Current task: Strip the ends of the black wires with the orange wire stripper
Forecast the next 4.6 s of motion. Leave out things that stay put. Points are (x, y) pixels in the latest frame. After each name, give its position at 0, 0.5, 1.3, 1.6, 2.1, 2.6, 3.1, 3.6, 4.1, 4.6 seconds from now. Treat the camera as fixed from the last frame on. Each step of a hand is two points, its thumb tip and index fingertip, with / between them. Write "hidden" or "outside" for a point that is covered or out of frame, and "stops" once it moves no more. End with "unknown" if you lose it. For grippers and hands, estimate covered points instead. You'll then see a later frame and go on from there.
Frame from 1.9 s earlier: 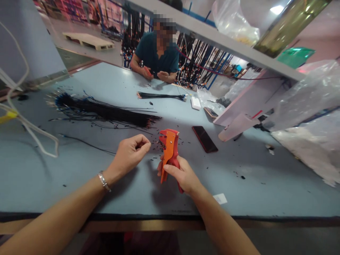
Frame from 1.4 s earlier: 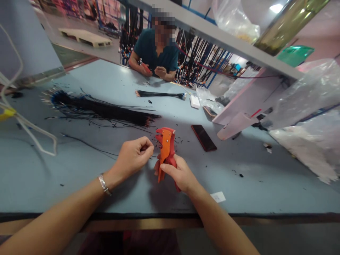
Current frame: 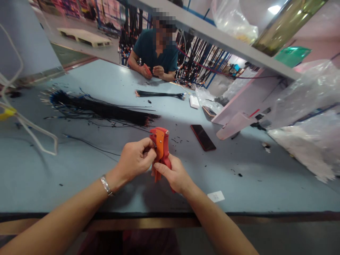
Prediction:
orange and red wire stripper: (161, 150) (161, 151) (160, 151) (163, 151) (163, 151) (174, 147) (204, 140) (172, 152) (168, 154) (167, 157)
single black wire: (109, 152) (109, 152) (109, 154) (109, 154) (110, 153) (99, 151) (97, 139) (106, 146) (107, 141) (109, 144)
left hand: (152, 151)/(152, 155) (153, 151)/(151, 156) (154, 147)/(152, 154) (155, 148)/(154, 153) (155, 148)/(153, 154) (148, 142)/(149, 146) (146, 140)/(147, 141) (149, 140)/(150, 140) stops
right hand: (154, 165)/(156, 165) (155, 164)/(156, 165) (154, 158)/(159, 166) (154, 157)/(161, 167) (156, 159)/(159, 162) (171, 154)/(165, 151) (204, 147)/(198, 140) (176, 162)/(165, 160) (171, 166)/(160, 165) (168, 169)/(159, 167)

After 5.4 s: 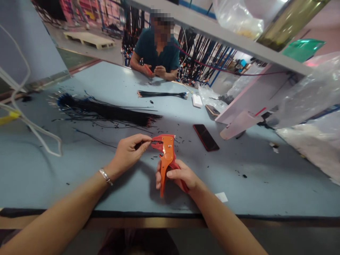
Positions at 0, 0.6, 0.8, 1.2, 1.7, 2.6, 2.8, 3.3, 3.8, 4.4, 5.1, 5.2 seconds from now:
orange and red wire stripper: (168, 158) (169, 157) (170, 158) (170, 159) (167, 159) (167, 159) (167, 158) (180, 149) (171, 154) (168, 154) (165, 154) (165, 154)
single black wire: (113, 147) (114, 146) (114, 147) (114, 147) (114, 148) (115, 148) (115, 148) (112, 147) (114, 149) (117, 152) (120, 154) (120, 154)
left hand: (150, 143)/(152, 142) (152, 144)/(152, 145) (151, 145)/(152, 146) (150, 145)/(152, 146) (148, 145)/(149, 148) (148, 145)/(149, 147) (149, 144)/(150, 147) (146, 140)/(146, 143) (148, 140)/(147, 145) (152, 150)/(150, 155) (153, 152)/(152, 158) (154, 152)/(153, 158)
right hand: (167, 175)/(159, 170) (168, 172)/(160, 170) (167, 173)/(162, 173) (165, 173)/(163, 174) (161, 173)/(160, 176) (159, 172)/(160, 180) (158, 168)/(163, 181) (175, 157)/(171, 161) (165, 165)/(162, 162) (161, 168)/(160, 164) (157, 166)/(158, 167) (157, 167)/(158, 167)

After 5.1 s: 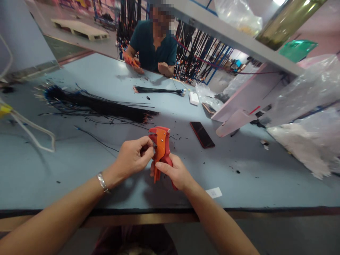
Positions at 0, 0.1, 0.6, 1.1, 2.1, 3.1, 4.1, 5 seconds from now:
orange and red wire stripper: (162, 150) (162, 150) (162, 149) (161, 150) (158, 147) (162, 159) (161, 180) (178, 175)
single black wire: (115, 150) (115, 150) (114, 151) (115, 151) (113, 153) (93, 142) (95, 143) (89, 142)
left hand: (150, 148)/(149, 154) (151, 149)/(150, 154) (151, 148)/(148, 154) (152, 150)/(150, 156) (152, 146)/(150, 152) (139, 133)/(139, 134) stops
right hand: (154, 163)/(155, 163) (154, 163)/(155, 164) (155, 163)/(156, 162) (154, 164)/(155, 163) (150, 155)/(157, 162) (163, 165)/(155, 170) (163, 179)/(151, 184) (181, 178)/(171, 180)

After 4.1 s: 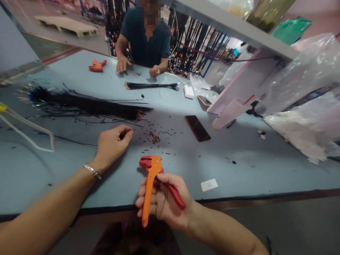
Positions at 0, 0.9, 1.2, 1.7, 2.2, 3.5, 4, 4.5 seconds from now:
orange and red wire stripper: (154, 176) (171, 170) (166, 152) (189, 143) (166, 159) (161, 140) (161, 147) (160, 148)
single black wire: (84, 144) (78, 144) (80, 144) (81, 143) (79, 143) (80, 144) (89, 141) (91, 142)
left hand: (132, 132)/(133, 133) (132, 132)/(133, 133) (132, 132)/(133, 133) (134, 134)/(134, 135) (133, 132)/(134, 134) (133, 131)/(134, 133) (138, 134)/(139, 135) (138, 135)/(141, 136)
right hand: (157, 175)/(143, 181) (175, 173)/(164, 175) (168, 153)/(158, 153) (189, 145)/(183, 144) (167, 165)/(158, 168) (160, 149)/(153, 144) (163, 162)/(152, 156) (161, 166)/(151, 159)

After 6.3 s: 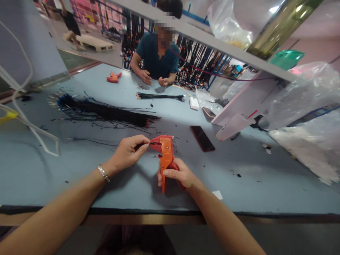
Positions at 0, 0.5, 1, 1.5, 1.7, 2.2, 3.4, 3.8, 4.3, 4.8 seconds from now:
single black wire: (110, 145) (110, 144) (110, 145) (112, 145) (112, 145) (111, 147) (107, 153) (100, 155) (101, 155) (103, 151)
left hand: (149, 144)/(150, 147) (149, 145)/(149, 149) (150, 143)/(150, 146) (149, 143)/(150, 145) (150, 143)/(150, 146) (150, 141)/(142, 150) (151, 141)/(151, 141) (151, 141)/(149, 144) stops
right hand: (162, 173)/(161, 173) (162, 171)/(162, 173) (162, 169)/(162, 172) (160, 166)/(163, 170) (159, 167)/(162, 172) (161, 164)/(165, 170) (156, 167)/(160, 171) (158, 171)/(158, 168) stops

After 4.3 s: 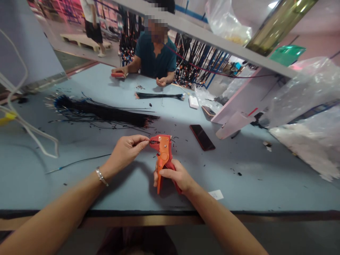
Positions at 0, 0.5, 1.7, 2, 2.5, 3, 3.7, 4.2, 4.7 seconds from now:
orange and red wire stripper: (164, 157) (164, 157) (165, 158) (165, 159) (166, 160) (165, 160) (166, 157) (179, 149) (172, 151)
right hand: (158, 172)/(157, 171) (159, 172)/(158, 169) (160, 174)/(158, 170) (160, 174)/(159, 172) (157, 174)/(159, 175) (157, 173)/(159, 176) (158, 170)/(160, 173) (173, 156)/(173, 158) (167, 163)/(164, 158)

